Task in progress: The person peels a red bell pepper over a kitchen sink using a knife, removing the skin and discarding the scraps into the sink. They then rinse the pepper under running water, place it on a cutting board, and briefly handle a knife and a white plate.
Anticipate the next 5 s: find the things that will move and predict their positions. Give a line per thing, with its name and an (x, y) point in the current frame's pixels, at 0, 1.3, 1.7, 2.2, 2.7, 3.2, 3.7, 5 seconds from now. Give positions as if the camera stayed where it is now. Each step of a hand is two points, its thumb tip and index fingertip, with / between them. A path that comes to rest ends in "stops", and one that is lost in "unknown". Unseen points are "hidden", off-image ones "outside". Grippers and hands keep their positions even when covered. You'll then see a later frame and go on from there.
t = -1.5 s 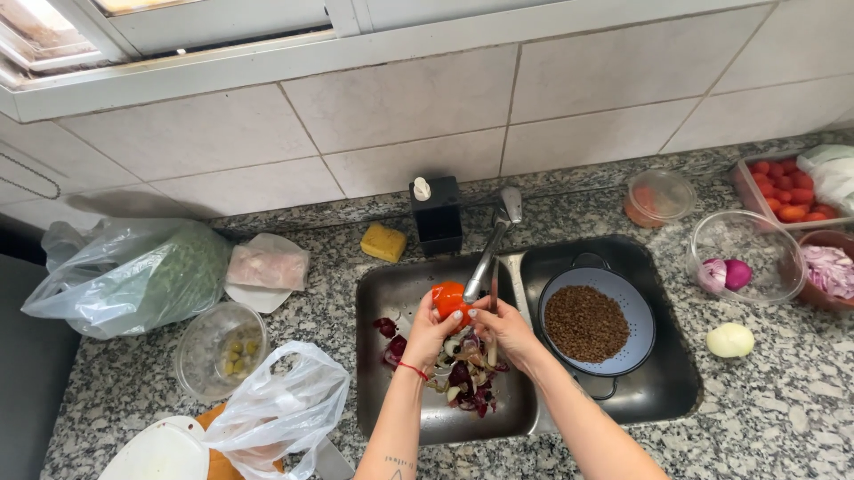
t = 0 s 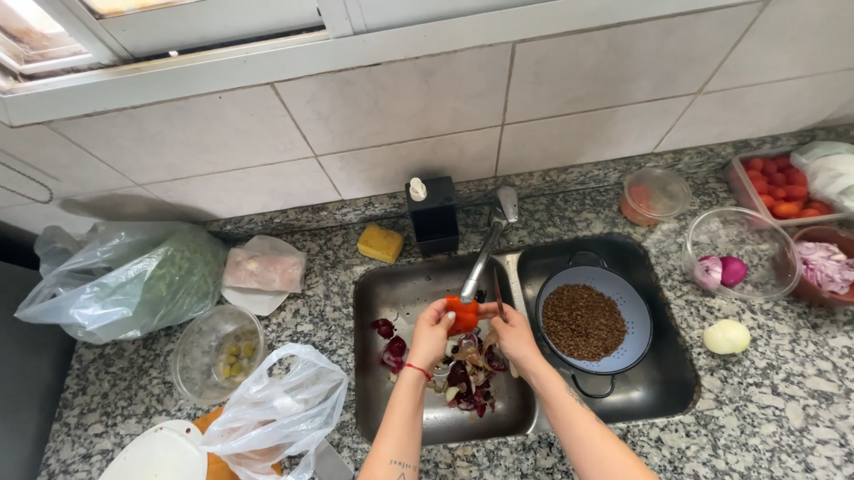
red bell pepper: (462, 315) (466, 332) (470, 315) (459, 313) (456, 311) (459, 319) (473, 309) (462, 324)
small knife with pale handle: (502, 313) (487, 325) (493, 310) (491, 315) (491, 307) (487, 317) (503, 292) (492, 320)
left hand: (458, 310)/(460, 299) (473, 309)/(470, 306) (454, 311)/(450, 296) (449, 319)/(444, 298) (440, 309)/(446, 304) (443, 309)/(449, 305) (450, 304)/(454, 298) (452, 304)/(461, 306)
right hand: (488, 313)/(476, 308) (470, 318)/(469, 312) (484, 290)/(476, 301) (472, 303)/(471, 308) (478, 309)/(474, 299) (474, 314)/(474, 314) (485, 287)/(480, 301) (461, 329)/(465, 319)

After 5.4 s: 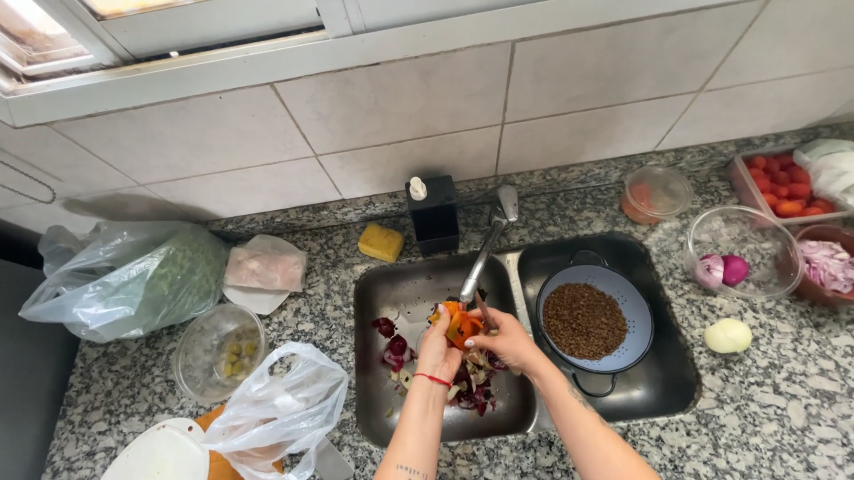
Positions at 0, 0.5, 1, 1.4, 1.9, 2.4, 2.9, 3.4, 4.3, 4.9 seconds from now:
red bell pepper: (460, 325) (458, 318) (457, 320) (445, 306) (464, 320) (465, 321) (464, 322) (465, 325) (472, 318) (473, 320)
small knife with pale handle: (491, 324) (503, 316) (494, 334) (499, 309) (506, 313) (497, 322) (493, 323) stops
left hand: (444, 303)/(458, 305) (454, 307)/(460, 304) (445, 302)/(453, 302) (460, 318)/(458, 307) (475, 327)/(472, 314) (481, 329)/(477, 318) (477, 329)/(475, 318) (477, 323)/(476, 321) (481, 336)/(474, 323) (475, 330)/(472, 329)
right hand: (463, 343)/(465, 319) (476, 327)/(477, 318) (463, 352)/(466, 342) (502, 313)/(493, 326) (506, 317)/(491, 328) (488, 329)/(497, 338) stops

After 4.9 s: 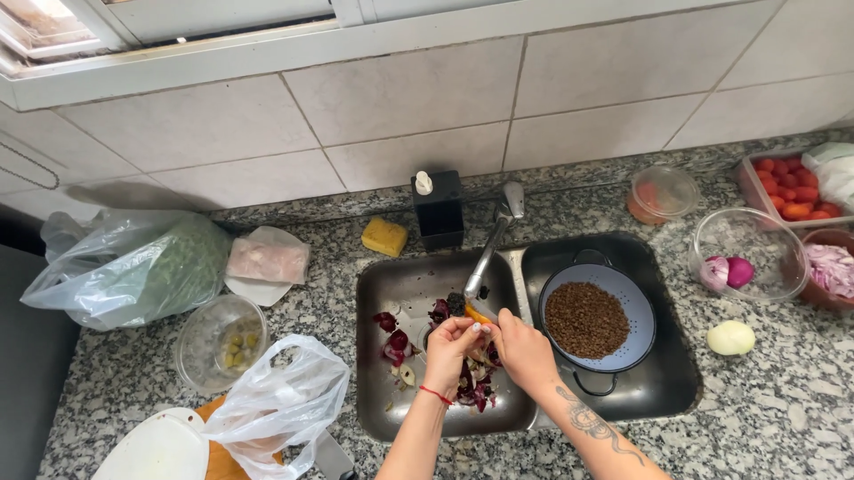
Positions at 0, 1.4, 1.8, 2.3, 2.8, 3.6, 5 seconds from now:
red bell pepper: (476, 316) (472, 326) (475, 338) (476, 333) (473, 333) (454, 327) (472, 317)
small knife with pale handle: (492, 317) (488, 326) (485, 323) (485, 321) (482, 321) (484, 303) (514, 342)
left hand: (479, 326)/(475, 324) (469, 323)/(475, 322) (473, 324)/(479, 324) (474, 322)/(480, 326) (471, 325)/(474, 334) (454, 320)/(451, 316) (465, 316)/(468, 312)
right hand: (487, 327)/(505, 333) (481, 329)/(494, 342) (479, 331)/(495, 333) (479, 331)/(495, 331) (478, 331)/(496, 343) (485, 286)/(477, 316) (468, 306)/(475, 305)

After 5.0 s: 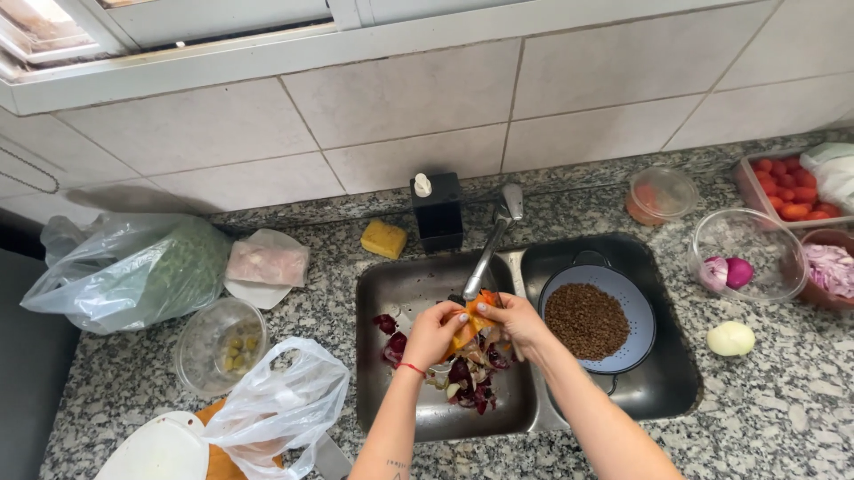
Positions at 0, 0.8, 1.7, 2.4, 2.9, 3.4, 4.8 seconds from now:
red bell pepper: (472, 319) (465, 323) (458, 341) (460, 344) (452, 345) (453, 346) (463, 326)
small knife with pale handle: (515, 344) (502, 322) (477, 321) (469, 319) (491, 307) (471, 314) (509, 311)
right hand: (469, 308)/(476, 307) (475, 320)/(485, 313) (473, 326)/(486, 344) (471, 318)/(478, 350) (493, 302)/(497, 343) (470, 304)/(484, 344) (468, 311)/(475, 311)

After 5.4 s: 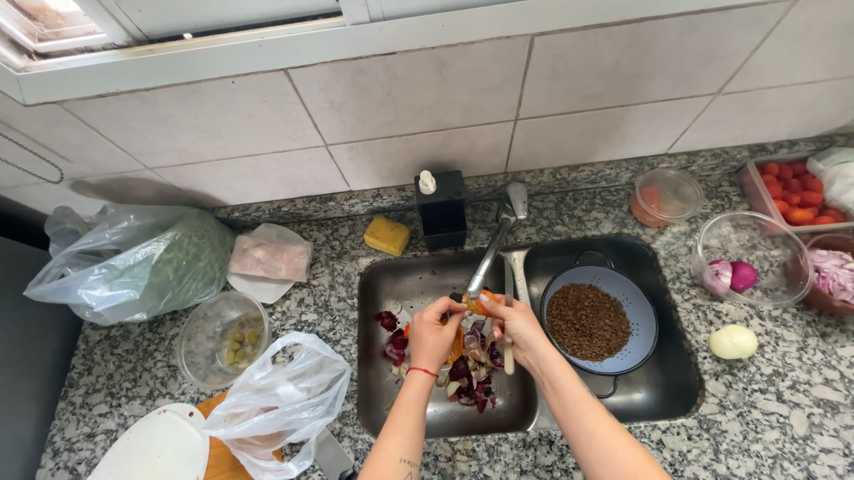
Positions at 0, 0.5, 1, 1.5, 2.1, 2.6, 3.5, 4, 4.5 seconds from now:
red bell pepper: (464, 324) (470, 328) (469, 327) (471, 345) (462, 356) (470, 332) (478, 315) (454, 356) (438, 357)
small knife with pale handle: (508, 313) (516, 315) (513, 316) (521, 328) (511, 354) (534, 350) (580, 344) (482, 366) (450, 346)
small piece of bell pepper: hidden hidden hidden (499, 318) (489, 349) (505, 351) (537, 334) hidden hidden
left hand: (466, 314)/(468, 309) (468, 308)/(467, 312) (470, 306)/(469, 309) (473, 311)/(470, 315) (452, 333)/(458, 336) (468, 319)/(465, 313) (475, 305)/(469, 302) (445, 344)/(446, 346) (430, 349)/(431, 354)
right hand: (475, 294)/(481, 300) (479, 302)/(485, 302) (482, 312)/(488, 305) (500, 339)/(506, 331) (507, 362)/(507, 360) (518, 354)/(519, 344) (550, 345)/(553, 336) (500, 375)/(484, 361) (461, 361)/(451, 348)

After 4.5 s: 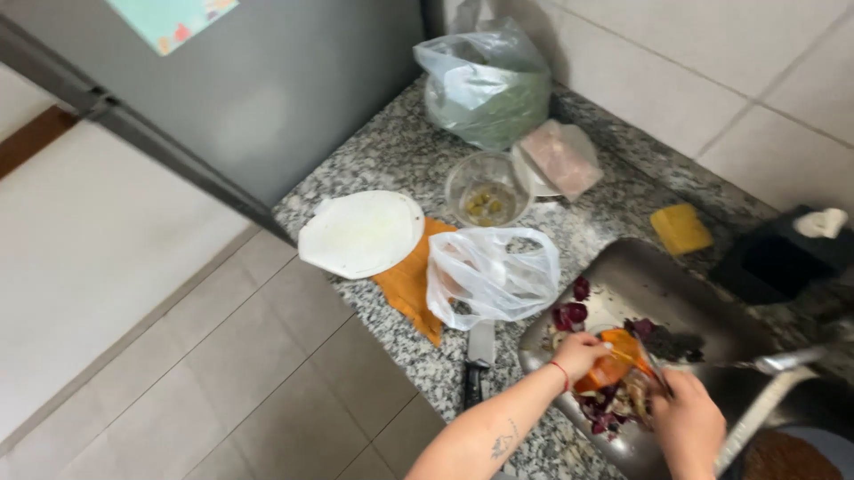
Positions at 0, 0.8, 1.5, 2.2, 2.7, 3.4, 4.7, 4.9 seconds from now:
red bell pepper: (610, 360) (633, 349) (643, 360) (701, 394) (691, 390) (684, 398) (678, 411) (674, 411)
small knife with pale handle: (657, 371) (717, 387) (779, 403) (765, 422) (728, 437) (731, 389) (723, 397) (717, 399)
left hand: (611, 348)/(605, 352) (632, 345)/(633, 336) (651, 339)/(654, 337) (722, 384)/(719, 369) (727, 382)/(722, 372) (715, 386)/(714, 381) (707, 402)/(710, 401) (702, 401)/(704, 400)
right hand: (657, 391)/(654, 371) (641, 335)/(644, 328) (762, 374)/(757, 378) (748, 380)/(744, 395) (726, 391)/(719, 400) (720, 400)/(731, 417) (714, 409)/(729, 424) (713, 409)/(724, 424)

